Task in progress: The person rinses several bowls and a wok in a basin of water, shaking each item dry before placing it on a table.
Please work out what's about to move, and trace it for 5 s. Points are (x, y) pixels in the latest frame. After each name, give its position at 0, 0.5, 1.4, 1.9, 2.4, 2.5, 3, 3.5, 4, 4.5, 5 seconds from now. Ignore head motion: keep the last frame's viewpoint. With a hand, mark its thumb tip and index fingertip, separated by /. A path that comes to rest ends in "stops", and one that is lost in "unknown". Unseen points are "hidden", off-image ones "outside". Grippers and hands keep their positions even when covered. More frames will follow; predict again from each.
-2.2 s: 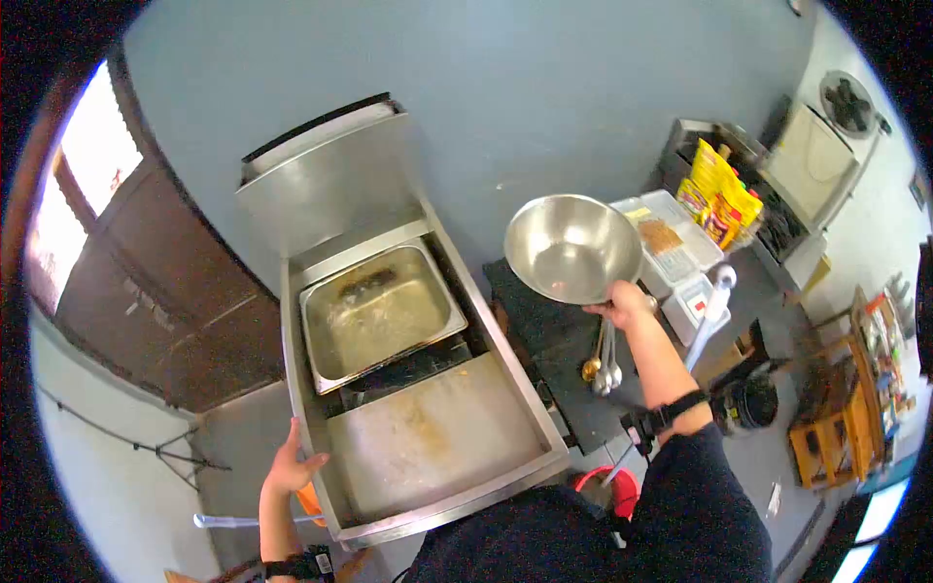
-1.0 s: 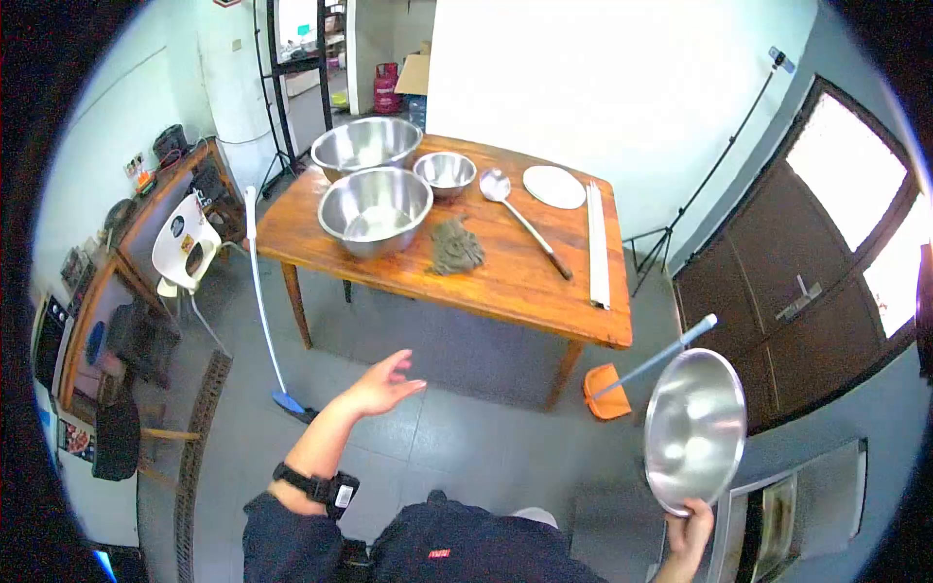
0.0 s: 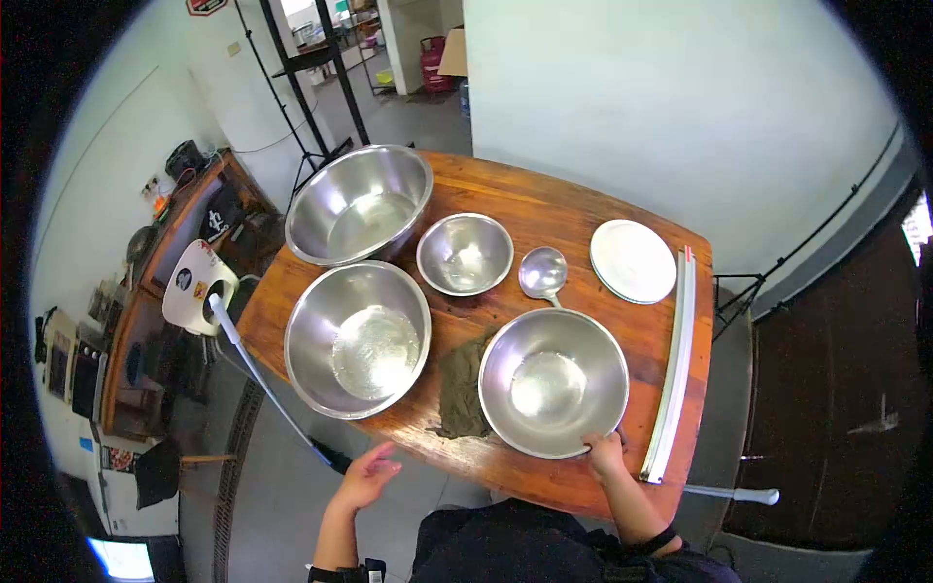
medium stainless steel bowl: (553, 382) (538, 356) (526, 342) stops
dark olive cleaning cloth: (462, 388) (464, 388) (579, 467) (591, 463) hidden hidden hidden hidden hidden hidden hidden
left hand: (402, 471)/(393, 445) (478, 432)/(462, 388) (547, 486)/(554, 449) (364, 517)/(361, 505) outside outside outside outside outside (192, 507)/(192, 507) (169, 464)/(174, 463)
right hand: (584, 436)/(584, 426) (574, 409)/(574, 396) (595, 457)/(580, 432) (587, 468)/(602, 437) (433, 547)/(429, 521) (433, 545)/(428, 522) (466, 492)/(464, 489) (399, 477)/(397, 469) (312, 454)/(316, 453) (246, 433)/(252, 434) (252, 388)/(257, 385)

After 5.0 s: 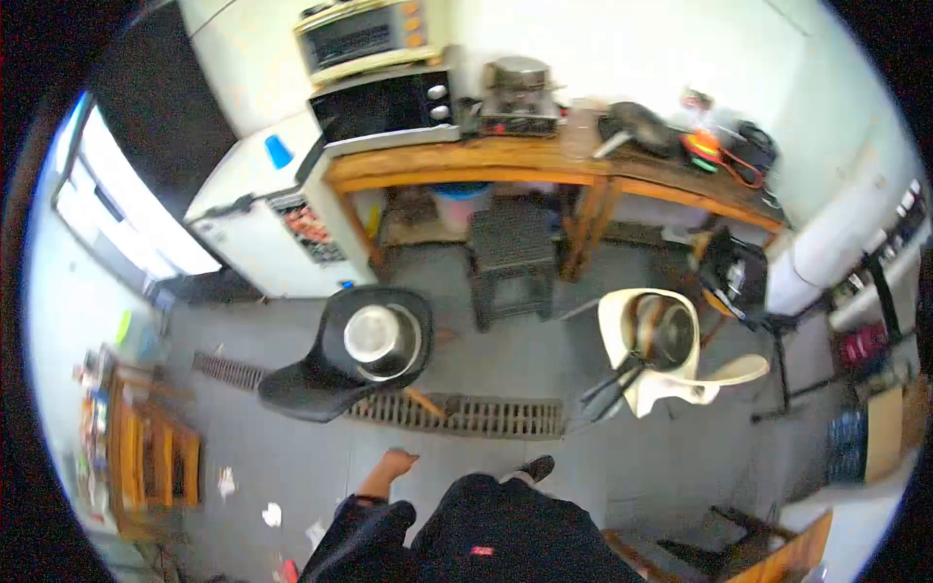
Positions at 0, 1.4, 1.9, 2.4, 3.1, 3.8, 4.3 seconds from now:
wok with long steel handle: (637, 127) hidden hidden (692, 77) hidden hidden hidden

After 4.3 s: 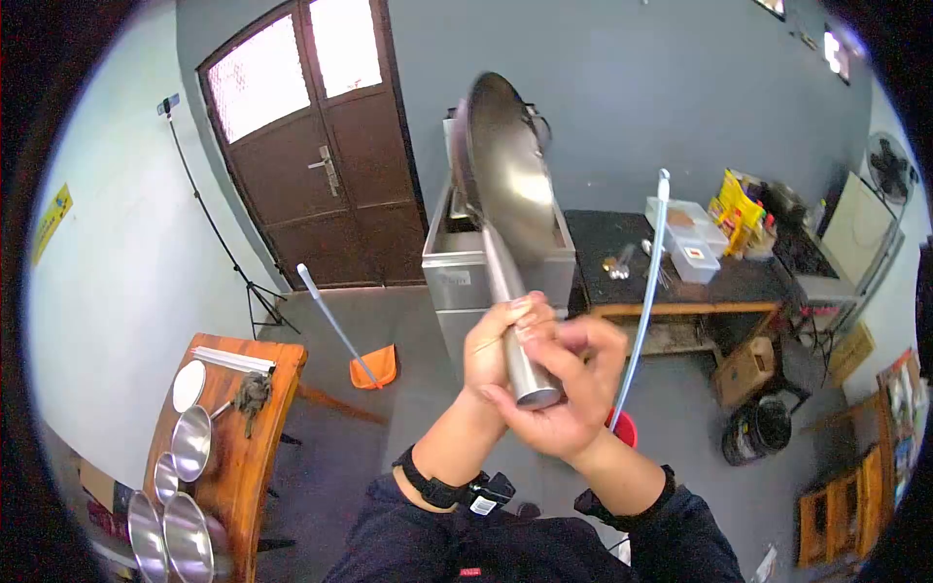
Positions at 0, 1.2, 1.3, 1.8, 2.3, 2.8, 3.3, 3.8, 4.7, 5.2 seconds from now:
wok with long steel handle: (506, 168) (443, 120) (447, 120) (462, 120) (475, 123) (513, 131) (517, 137) (499, 133) (455, 150) (456, 146)
left hand: (519, 294)/(524, 301) (465, 126)/(473, 124) (470, 122)/(477, 122) (477, 127)/(484, 125) (485, 138)/(498, 140) (490, 133)/(501, 135) (488, 149)/(499, 154) (472, 165)/(479, 178) (389, 212)/(392, 218) (445, 220)/(431, 206)
right hand: (504, 385)/(539, 357) (461, 135)/(463, 130) (464, 133)/(467, 129) (475, 135)/(478, 130) (484, 140)/(486, 135) (485, 140)/(489, 136) (488, 146)/(492, 142) (493, 158)/(493, 153) (491, 123)/(488, 115) (490, 125)/(490, 119)

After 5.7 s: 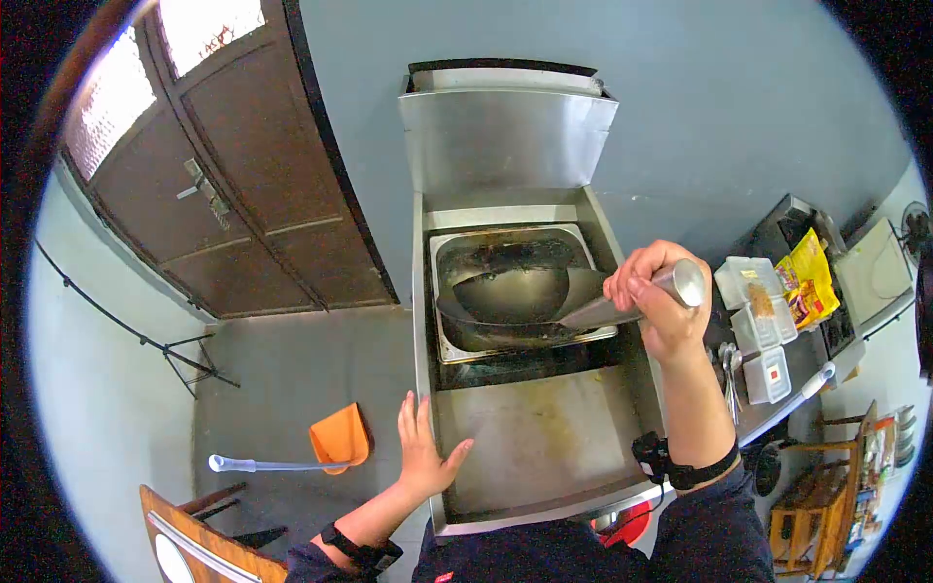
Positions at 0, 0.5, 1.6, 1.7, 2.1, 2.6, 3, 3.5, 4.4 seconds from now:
wok with long steel handle: (518, 303) (532, 309) (573, 321) (570, 321) (549, 299) (546, 293) (553, 297) (557, 286) (567, 289)
left hand: (468, 445)/(425, 398) (467, 443)/(427, 398) (462, 441)/(418, 399) (462, 441)/(420, 398) (462, 443)/(419, 400) (463, 443)/(418, 401) (464, 443)/(418, 400) (463, 442)/(412, 399) (462, 442)/(405, 401)
right hand: (631, 282)/(638, 285) (639, 299)/(651, 302) (627, 482)/(636, 481) (625, 486)/(633, 484) (601, 482)/(604, 475) (599, 472)/(602, 462) (601, 467)/(602, 455) (603, 442)/(609, 415) (583, 415)/(591, 416)

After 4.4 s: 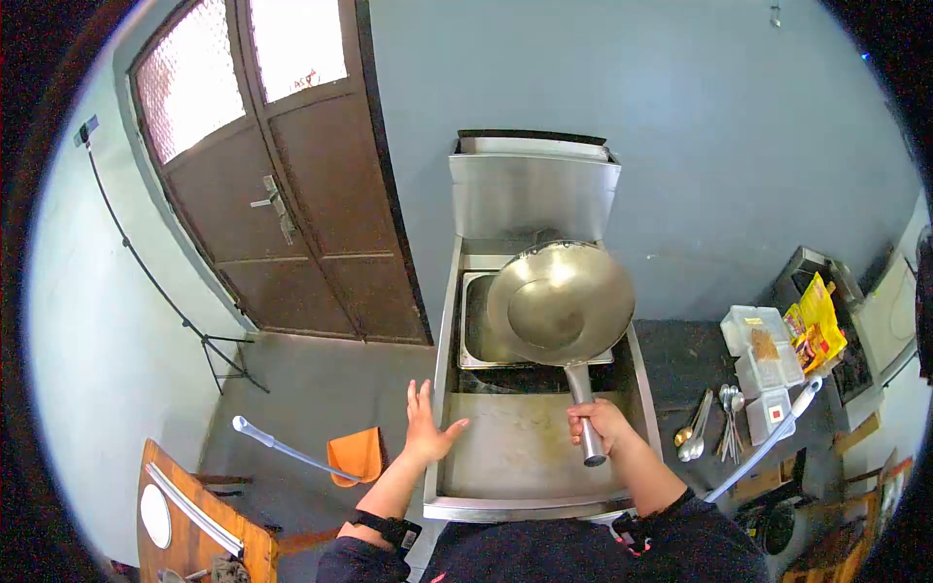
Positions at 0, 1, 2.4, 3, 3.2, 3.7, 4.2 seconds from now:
wok with long steel handle: (560, 303) (587, 245) (503, 308) (526, 308) (560, 296) (573, 281) (542, 308)
right hand: (568, 409)/(575, 411) (581, 388)/(591, 378) (593, 437)/(560, 434) (611, 425)/(601, 428) (619, 423)/(627, 418) (633, 433)/(640, 401) (637, 439)/(651, 391)

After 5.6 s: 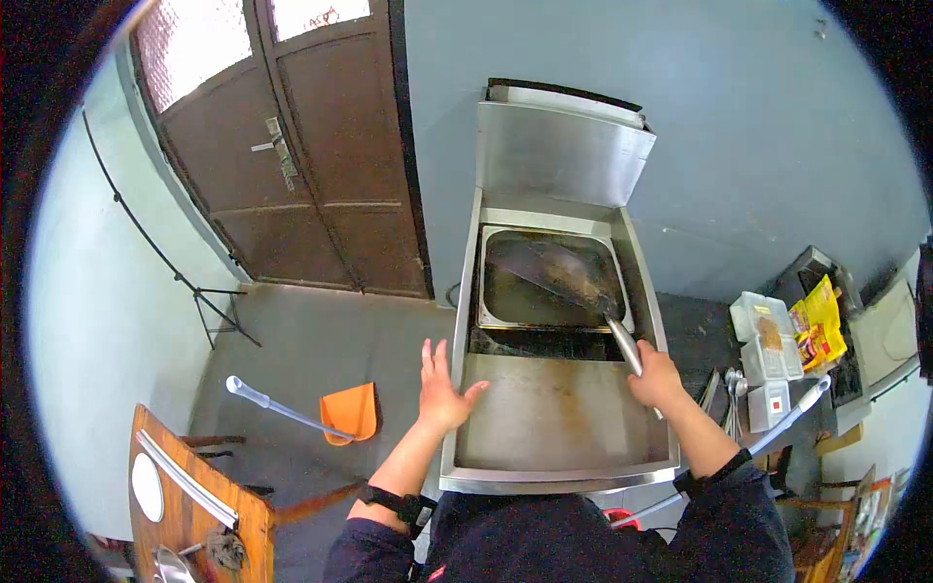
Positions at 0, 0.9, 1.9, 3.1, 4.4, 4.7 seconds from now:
wok with long steel handle: (551, 274) (566, 283) (602, 263) (578, 262) (676, 189) (736, 169)
left hand: (483, 386)/(441, 342) (482, 386)/(442, 339) (487, 388)/(445, 342) (486, 389)/(446, 344) (488, 391)/(443, 346) (422, 397)/(382, 365)
right hand: (632, 376)/(642, 347) (617, 364)/(619, 366) (635, 369)/(655, 346) (585, 378)/(597, 365) (655, 367)/(674, 339) (697, 369)/(719, 341)

